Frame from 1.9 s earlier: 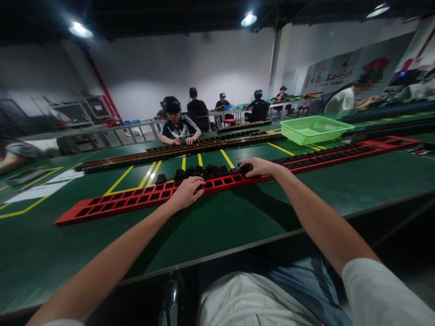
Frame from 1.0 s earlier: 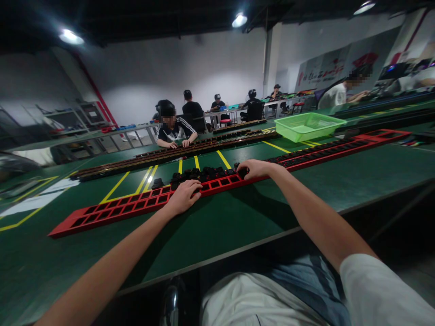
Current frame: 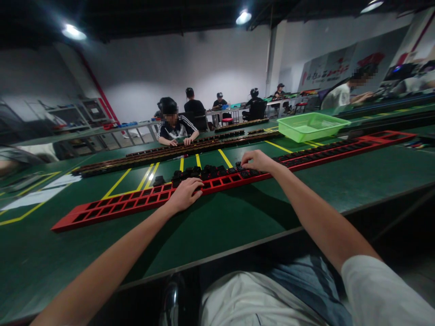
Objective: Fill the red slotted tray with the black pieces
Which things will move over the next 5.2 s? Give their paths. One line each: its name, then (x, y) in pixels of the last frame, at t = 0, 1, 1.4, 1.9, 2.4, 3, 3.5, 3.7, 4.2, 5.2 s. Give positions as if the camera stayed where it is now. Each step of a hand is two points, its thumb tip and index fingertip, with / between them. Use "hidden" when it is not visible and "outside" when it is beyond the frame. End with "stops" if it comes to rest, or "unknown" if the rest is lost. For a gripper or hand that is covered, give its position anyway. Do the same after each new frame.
black plastic piece: hidden hidden hidden (229, 167) (237, 158) (238, 171) (237, 173) stops
right hand: (242, 168)/(241, 169) (225, 177)/(220, 170) (226, 174)/(224, 166) (225, 169)/(226, 168) (236, 163)/(234, 155) (235, 165)/(235, 169) (233, 169)/(235, 173) (233, 170)/(235, 174) (232, 168)/(231, 171) (236, 166)/(233, 168)

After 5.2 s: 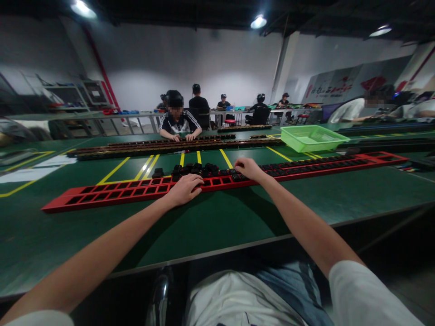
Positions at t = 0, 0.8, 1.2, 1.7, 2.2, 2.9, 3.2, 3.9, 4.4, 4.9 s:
black plastic piece: hidden (214, 169) (214, 164) (224, 160) (224, 172) (223, 174) (224, 176) hidden hidden hidden
black plastic piece: hidden hidden hidden hidden hidden hidden hidden (223, 170) (233, 165) (222, 167)
right hand: (236, 168)/(234, 169) (233, 174)/(233, 175) (212, 167)/(213, 163) (224, 161)/(222, 162) (224, 173)/(221, 174) (223, 175)/(223, 179) (223, 172)/(224, 179) (221, 173)/(219, 171) (226, 169)/(227, 171) (218, 168)/(216, 168)

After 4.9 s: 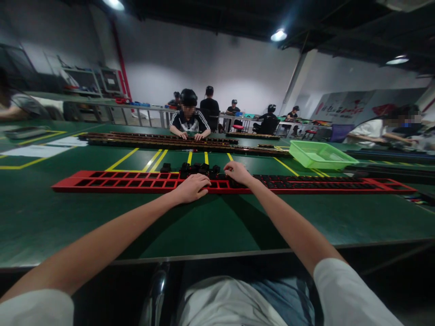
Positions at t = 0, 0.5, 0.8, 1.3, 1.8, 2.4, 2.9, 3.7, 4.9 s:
black plastic piece: (216, 169) (221, 162) (229, 173) (227, 176) (227, 180) stops
left hand: (207, 190)/(212, 187) (207, 190)/(212, 187) (207, 190)/(211, 187) (207, 190)/(211, 187) (208, 190)/(211, 187) (207, 191)/(211, 187) (208, 191)/(212, 188) (171, 168)/(171, 167) (200, 185)/(211, 178)
right hand: (226, 171)/(223, 171) (222, 166)/(215, 161) (229, 176)/(223, 166) (223, 179)/(223, 174) (224, 185)/(224, 180) (225, 187)/(221, 180) (222, 185)/(222, 184) (221, 185)/(219, 183) (221, 185)/(219, 182)

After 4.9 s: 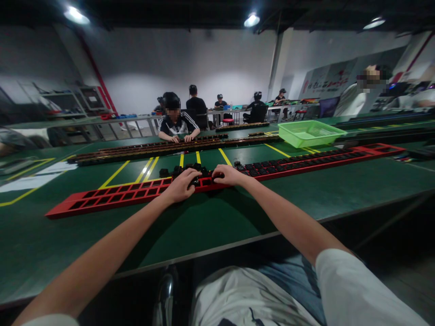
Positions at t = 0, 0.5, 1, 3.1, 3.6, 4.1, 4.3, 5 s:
black plastic piece: (164, 173) (164, 173) (164, 173) (166, 171) (168, 167) (186, 176) (188, 180) (185, 182)
left hand: (193, 185)/(203, 176) (192, 184)/(199, 180) (193, 184)/(195, 181) (173, 175)/(173, 176) (170, 171)/(172, 164) (185, 176)/(191, 175) (186, 179)/(193, 182) (187, 185)/(196, 179)

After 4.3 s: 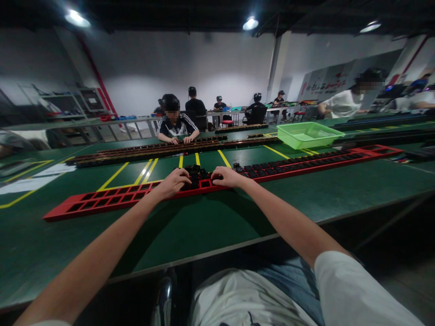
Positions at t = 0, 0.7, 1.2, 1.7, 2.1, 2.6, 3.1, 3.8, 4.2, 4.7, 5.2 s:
black plastic piece: hidden hidden (176, 171) (177, 174) (185, 183) hidden hidden hidden hidden hidden hidden
left hand: (185, 181)/(192, 184) (186, 187)/(195, 181) (186, 189)/(197, 180) (182, 176)/(184, 174) (187, 183)/(189, 186) (176, 176)/(177, 174) (172, 174)/(173, 172) (179, 171)/(178, 172) (182, 179)/(184, 173) (177, 176)/(177, 168) (177, 183)/(185, 178)

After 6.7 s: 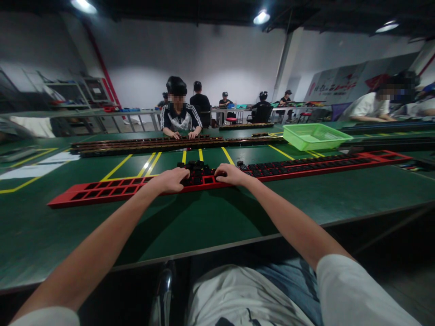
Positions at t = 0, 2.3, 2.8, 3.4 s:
right hand: (217, 179)/(215, 176) (213, 167)/(212, 167) (204, 167)/(206, 167) (207, 166)/(204, 161)

